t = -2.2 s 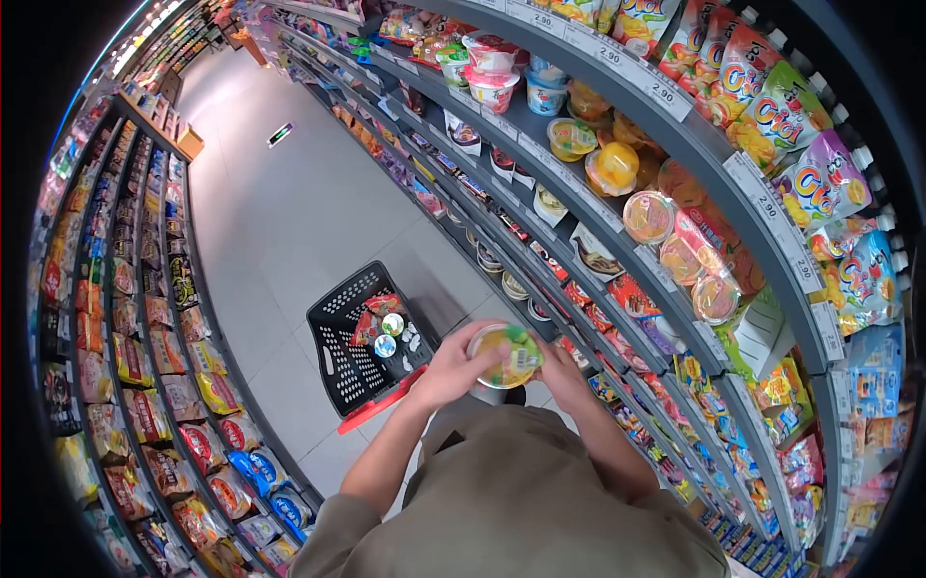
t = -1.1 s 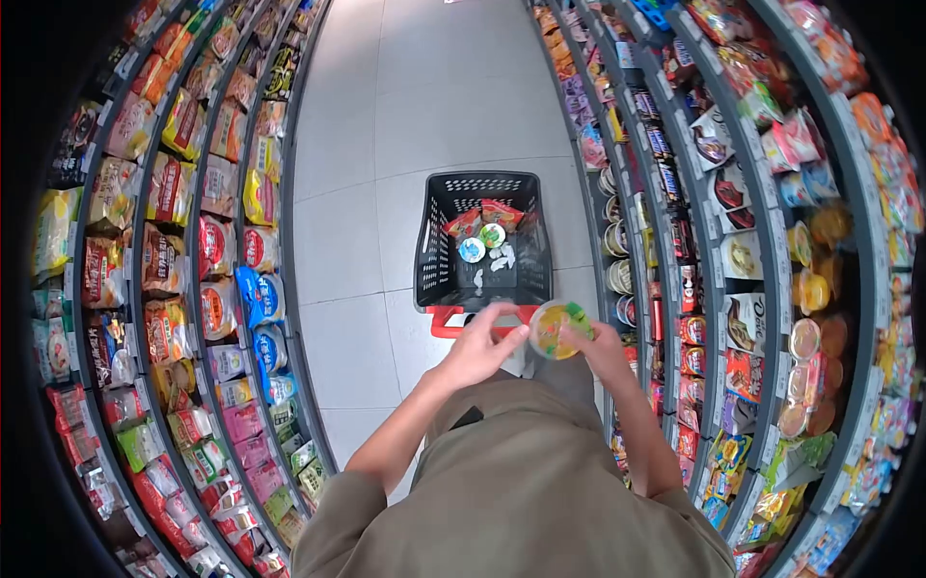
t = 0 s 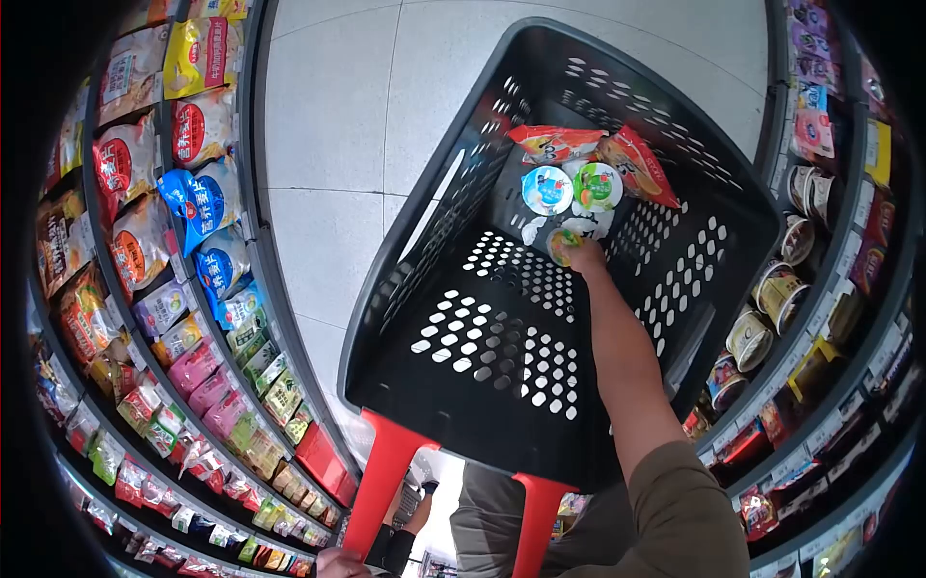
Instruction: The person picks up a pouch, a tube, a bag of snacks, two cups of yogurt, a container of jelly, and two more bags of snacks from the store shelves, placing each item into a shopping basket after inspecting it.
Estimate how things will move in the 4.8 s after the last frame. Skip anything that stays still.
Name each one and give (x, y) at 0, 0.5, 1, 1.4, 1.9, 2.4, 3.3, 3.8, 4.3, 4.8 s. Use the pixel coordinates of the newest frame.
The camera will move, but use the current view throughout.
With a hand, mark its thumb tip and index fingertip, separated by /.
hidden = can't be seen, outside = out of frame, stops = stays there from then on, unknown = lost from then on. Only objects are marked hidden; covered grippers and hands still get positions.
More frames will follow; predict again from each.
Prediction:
black shopping basket with red handle: (543, 275) (583, 304) (588, 346) (586, 358) (572, 446) (524, 472) (517, 512) (519, 510) (517, 554) (519, 558)
yellow jelly cup with green lid: (566, 246) (584, 240) (557, 424) stops
left hand: outside outside outside outside/(415, 576) outside outside outside outside/(505, 577) outside outside
right hand: (559, 246)/(573, 246) (592, 257)/(596, 258) outside/(724, 569) (579, 575)/(574, 565) outside outside/(558, 569) outside outside outside outside

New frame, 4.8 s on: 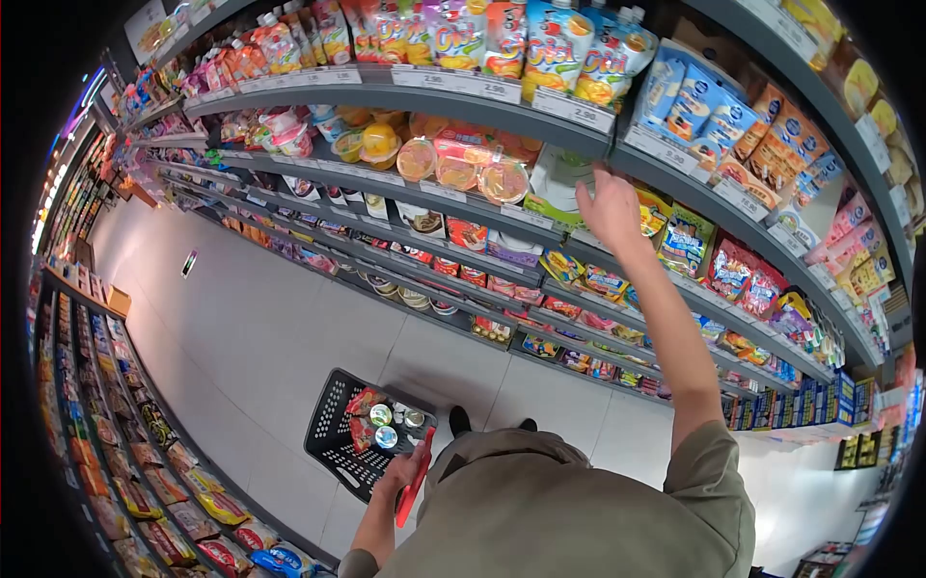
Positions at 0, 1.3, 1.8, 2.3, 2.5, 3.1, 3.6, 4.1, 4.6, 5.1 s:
black shopping basket with red handle: (369, 435) (365, 432) (367, 431) (371, 430) (376, 434) (404, 432) (404, 432) (404, 432) (357, 451) (331, 449)
yellow and orange candy bag: (651, 215) (651, 215) (628, 218) (633, 217) (632, 224) (646, 294) (657, 345) (621, 351) (493, 376) (350, 426)
left hand: (422, 443)/(417, 458) (417, 452)/(414, 463) (419, 444)/(414, 456) (412, 437)/(413, 455) (407, 420)/(404, 436) (596, 335)/(602, 321) (641, 365)/(642, 351) (605, 384)/(601, 369) (400, 486)/(395, 488) (394, 490)/(402, 499)
right hand: (583, 192)/(592, 173) (594, 138)/(600, 125) (611, 149)/(622, 135) (652, 210)/(664, 202) (654, 234)/(659, 236) (686, 287)/(672, 289) (693, 336)/(678, 342) (645, 338)/(639, 348) (509, 371)/(512, 377) (359, 425)/(361, 423)

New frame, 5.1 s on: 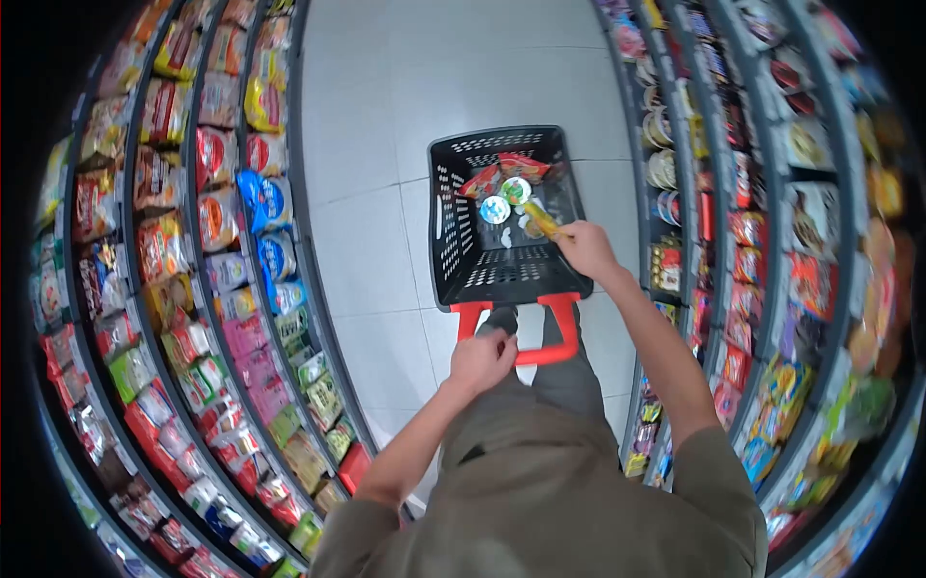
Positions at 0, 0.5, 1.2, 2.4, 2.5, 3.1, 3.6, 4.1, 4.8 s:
black shopping basket with red handle: (506, 224) (481, 197) (494, 200) (548, 346) (549, 356) (562, 391) (570, 380) (567, 386) (576, 402)
yellow and orange candy bag: (541, 218) (488, 245) (487, 256) stops
left hand: (514, 341)/(504, 351) (509, 330)/(502, 328) (510, 338)/(502, 346) (555, 400)/(538, 382) (554, 409)/(538, 389) (559, 447)/(538, 433) (588, 436)/(574, 420) (585, 439)/(572, 425) (592, 456)/(581, 442)
right hand: (559, 236)/(559, 235) (493, 245)/(496, 248) (533, 228)/(536, 231) (541, 473)/(544, 472) (560, 473)/(557, 471) (586, 495)/(580, 490) (722, 560)/(731, 554) (769, 552)/(772, 546) (763, 554)/(757, 548)

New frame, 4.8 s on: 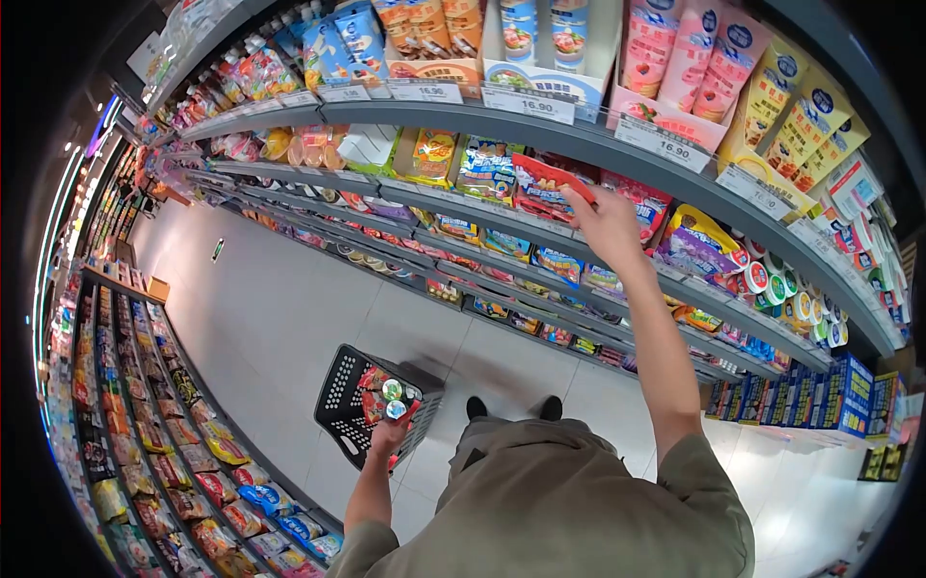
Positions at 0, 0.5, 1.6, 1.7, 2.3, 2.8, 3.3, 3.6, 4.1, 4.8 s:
black shopping basket with red handle: (376, 406) (344, 409) (344, 409) (344, 409) (344, 409) (332, 421) (311, 414) (332, 408) (307, 385) (324, 416)
red candy bag: (551, 191) (441, 326) (383, 367) (383, 367) (392, 353) (354, 373) (390, 413) (419, 418) hidden hidden
left hand: (409, 418)/(402, 421) (380, 360)/(406, 346) (351, 400)/(364, 384) (352, 399)/(364, 383) (377, 430)/(363, 417) (361, 461)/(371, 469) (363, 468)/(365, 480) (361, 467)/(358, 473) (356, 463)/(356, 472) (368, 466)/(379, 480)
right hand: (567, 195)/(578, 212) (448, 315)/(455, 331) (383, 350)/(392, 359) (385, 350)/(394, 359) (385, 346)/(398, 352) (351, 373)/(361, 373) (394, 410)/(398, 408) (424, 413)/(427, 411) (395, 411)/(400, 410) (474, 421)/(480, 423)

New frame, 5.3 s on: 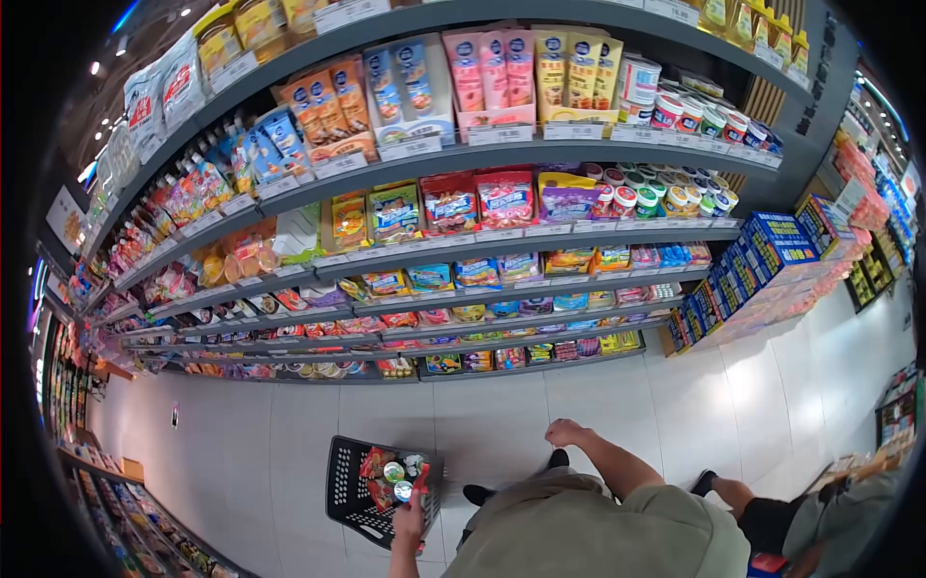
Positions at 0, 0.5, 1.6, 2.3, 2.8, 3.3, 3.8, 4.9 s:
black shopping basket with red handle: (383, 493) (412, 488) (422, 490) stops
purple candy bag: (569, 201) (569, 201) (569, 201) (576, 190) (568, 275) (556, 284) (551, 288) (595, 279)
left hand: (416, 492)/(423, 513) (454, 487)/(444, 502) (471, 501)/(470, 506) (472, 414)/(469, 413) (552, 300)/(556, 286) (544, 317)/(545, 298) (538, 322)/(542, 303) (603, 316)/(590, 293)
right hand: (548, 439)/(552, 440) (590, 423)/(588, 425) (589, 201)/(595, 182) (596, 188)/(594, 188) (585, 260)/(582, 269) (575, 262)/(573, 273) (570, 264)/(570, 276) (608, 255)/(608, 266)

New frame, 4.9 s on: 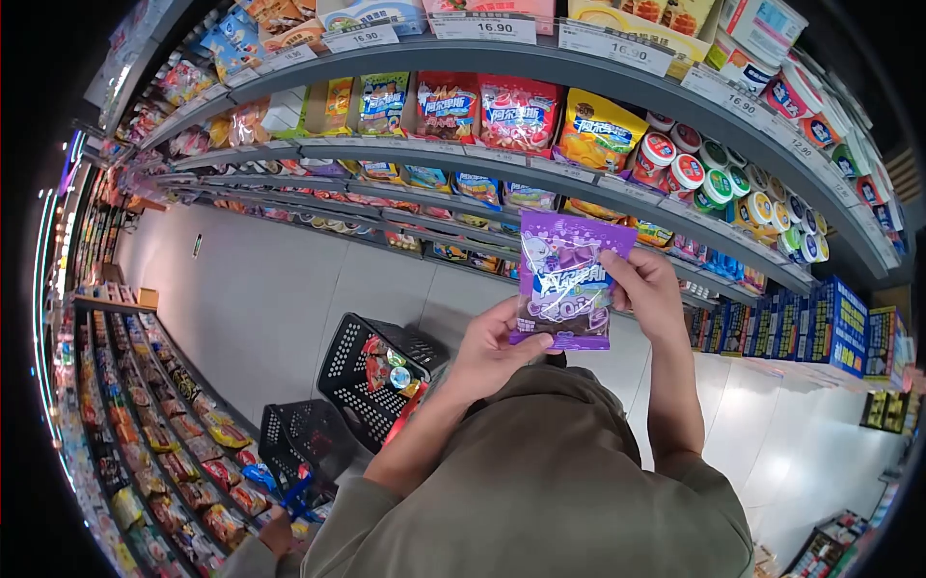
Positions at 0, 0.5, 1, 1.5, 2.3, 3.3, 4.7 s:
black shopping basket with red handle: (379, 379) (379, 379) (379, 379) (379, 379) (379, 379) (379, 379) (379, 401)
purple candy bag: (569, 280) (592, 301) (579, 291) (478, 372) (396, 374) hidden hidden
left hand: (548, 340)/(551, 296) (578, 349)/(578, 316) (480, 367)/(464, 350) (455, 399)/(443, 367) (385, 369)/(385, 373) (406, 389)/(404, 390) (394, 461)/(396, 469)
right hand: (604, 255)/(599, 268) (626, 268)/(621, 288) (605, 290)/(619, 304) (505, 365)/(513, 366) (464, 408)/(464, 403) (488, 418)/(488, 412) (416, 465)/(416, 455)

